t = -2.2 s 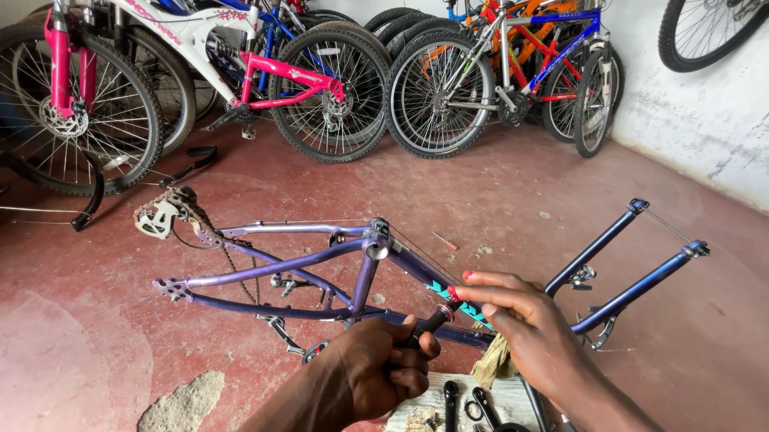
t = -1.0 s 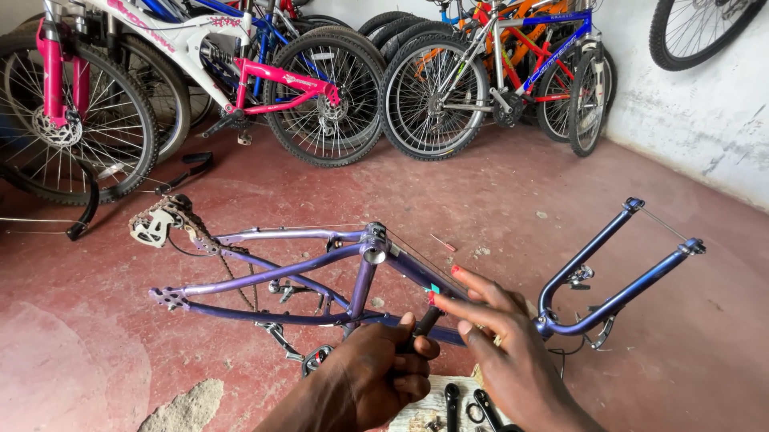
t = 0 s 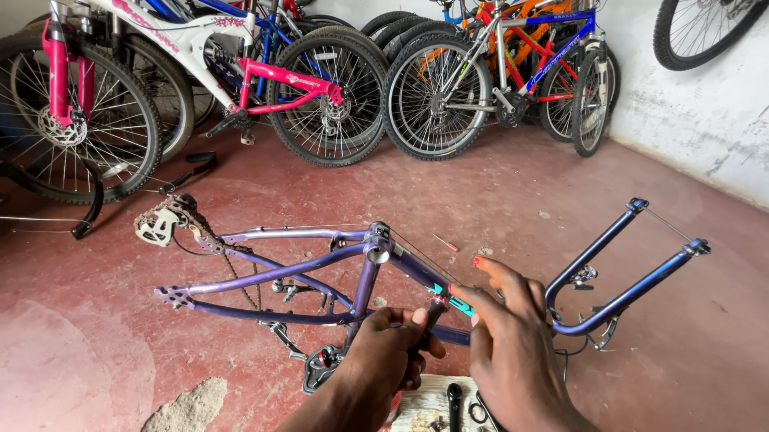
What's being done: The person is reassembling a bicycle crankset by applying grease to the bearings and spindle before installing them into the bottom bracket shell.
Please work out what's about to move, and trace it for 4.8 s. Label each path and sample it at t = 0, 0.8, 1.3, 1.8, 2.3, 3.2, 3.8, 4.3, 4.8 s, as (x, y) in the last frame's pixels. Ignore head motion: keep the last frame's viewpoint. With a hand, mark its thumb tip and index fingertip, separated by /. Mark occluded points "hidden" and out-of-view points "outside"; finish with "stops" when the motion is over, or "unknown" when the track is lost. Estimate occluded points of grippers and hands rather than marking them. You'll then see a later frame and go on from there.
black bottom bracket spindle: (427, 324) (428, 320) (427, 318) (429, 315) (431, 313) (427, 309) stops
left hand: (417, 311)/(424, 322) (428, 324)/(417, 317) (427, 318)/(412, 314) (429, 318)/(410, 319) (431, 315)/(407, 320) (428, 314)/(404, 314) (430, 308)/(416, 317) (423, 307)/(400, 315) (435, 316)/(404, 313)
right hand: (487, 331)/(455, 293) (481, 322)/(452, 298) (475, 333)/(445, 292) (472, 353)/(449, 313) (474, 337)/(454, 300) (487, 321)/(464, 314) (478, 345)/(445, 273) (474, 335)/(437, 289) (468, 336)/(449, 294)

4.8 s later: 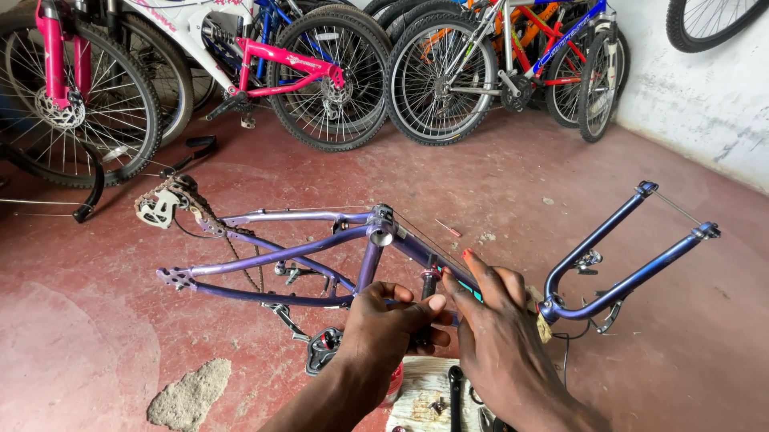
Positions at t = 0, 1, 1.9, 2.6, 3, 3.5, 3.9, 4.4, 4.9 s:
black bottom bracket spindle: (429, 292) (433, 304) (377, 270) (387, 254) (387, 246) (382, 236) stops
left hand: (435, 303)/(404, 301) (440, 317)/(418, 307) (375, 267)/(386, 269) (384, 258)/(393, 263) (381, 245)/(392, 253) (378, 232)/(387, 243) (385, 232)/(395, 244) (384, 230)/(391, 243) (389, 233)/(391, 238)
right hand: (469, 324)/(449, 282) (482, 327)/(469, 323) (442, 254)/(446, 225) (412, 246)/(422, 194) (409, 251)/(421, 190) (373, 271)/(404, 184) (378, 268)/(407, 186) (380, 266)/(406, 189) (387, 266)/(406, 192)

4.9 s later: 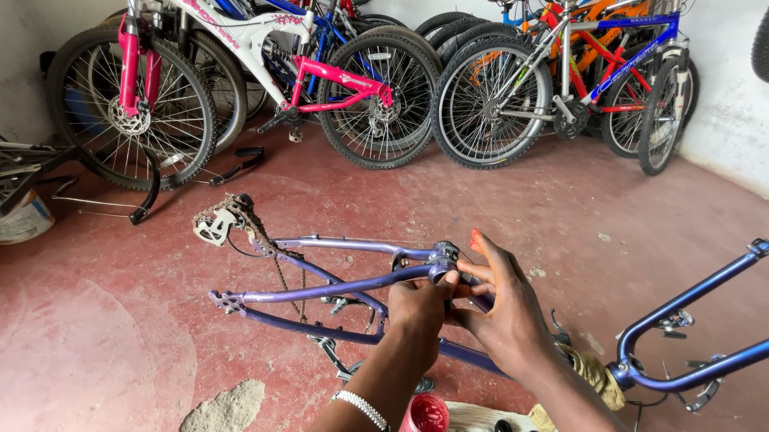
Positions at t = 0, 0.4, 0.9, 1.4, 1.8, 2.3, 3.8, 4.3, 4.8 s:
dirty khaki rag: (590, 380) (590, 380) (590, 380) (590, 380) (590, 380) (590, 380) (537, 293) (517, 295) (480, 267)
left hand: (452, 276)/(453, 281) (440, 286)/(453, 298) (433, 297)/(451, 314) (461, 311)/(431, 270) (463, 310)/(429, 276) (455, 307)/(428, 272) (534, 304)/(528, 296) (464, 311)/(409, 278) (465, 301)/(432, 269)
right hand: (451, 316)/(477, 233) (452, 306)/(482, 233) (449, 304)/(479, 236) (448, 310)/(481, 239) (451, 312)/(481, 244) (485, 311)/(498, 254) (525, 312)/(509, 305) (543, 281)/(538, 279) (453, 244)/(446, 234)

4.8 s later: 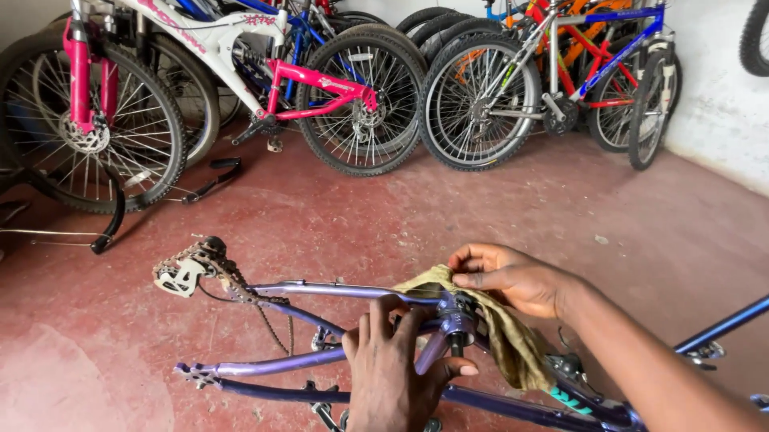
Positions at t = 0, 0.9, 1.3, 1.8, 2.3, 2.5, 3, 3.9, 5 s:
black bottom bracket spindle: (458, 344) (449, 330) (451, 338) (451, 336) (457, 338) (454, 338) (446, 336) (449, 334) (458, 338)
dirty khaki rag: (499, 324) (475, 301) (491, 330) (490, 328) (498, 319) (495, 323) (493, 317) (517, 269) hidden
left hand: (481, 366)/(437, 318) (473, 349)/(435, 315) (472, 354)/(430, 321) (472, 355)/(438, 330) (477, 355)/(434, 317) (474, 354)/(435, 322) (467, 354)/(431, 318) (471, 357)/(430, 315) (484, 364)/(430, 318)
right hand: (460, 285)/(450, 272) (427, 262)/(420, 271) (437, 266)/(471, 285) (422, 275)/(429, 274) (425, 266)/(431, 273) (424, 275)/(433, 271) (435, 269)/(446, 278) (452, 250)/(458, 264) (435, 267)/(428, 260)

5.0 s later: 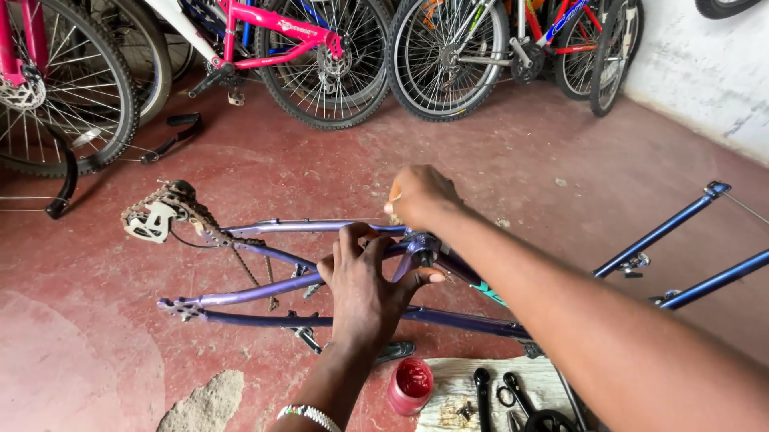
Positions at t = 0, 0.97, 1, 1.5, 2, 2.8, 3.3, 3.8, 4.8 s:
black bottom bracket spindle: (424, 259) (435, 275) stops
dirty khaki rag: hidden (528, 373) (528, 376) (525, 347) (507, 353) (519, 392) (511, 372) (490, 387) (417, 219)
left hand: (446, 277)/(399, 247) (503, 288)/(511, 318) (506, 295)/(510, 317) (483, 303)/(481, 317) (483, 294)/(475, 314) (490, 318)/(474, 322) (480, 300)/(477, 336) (485, 287)/(485, 301) (446, 298)/(418, 258)
right hand: (403, 205)/(397, 200) (535, 313)/(512, 304) (536, 310)/(514, 306) (525, 303)/(510, 301) (515, 315)/(505, 317) (510, 350)/(505, 322) (506, 327)/(503, 330) (481, 319)/(459, 316) (442, 224)/(432, 234)

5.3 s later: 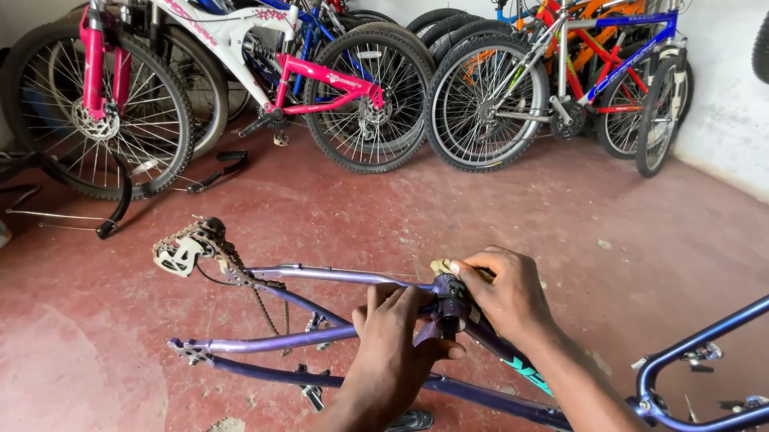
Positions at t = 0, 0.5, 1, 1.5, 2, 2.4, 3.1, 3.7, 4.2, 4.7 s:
dirty khaki rag: (447, 269) (467, 290) (488, 313) (478, 292) (465, 297) (539, 334) (512, 410) outside outside hidden
small caged bearing ring: hidden hidden hidden hidden hidden hidden outside (416, 285) (412, 277) (409, 290)
left hand: (471, 354)/(443, 317) (463, 352)/(442, 307) (468, 362)/(440, 305) (462, 353)/(436, 304) (462, 349)/(439, 300) (468, 342)/(442, 292) (447, 369)/(419, 322) (413, 280)/(389, 339) (397, 276)/(384, 331) (407, 291)/(393, 322)
right hand: (459, 270)/(462, 271) (432, 273)/(438, 284) (468, 283)/(459, 271) (423, 276)/(424, 279) (449, 247)/(448, 271) (565, 315)/(556, 331) outside (412, 431)/(429, 421) outside/(425, 419) (516, 408)/(500, 380)

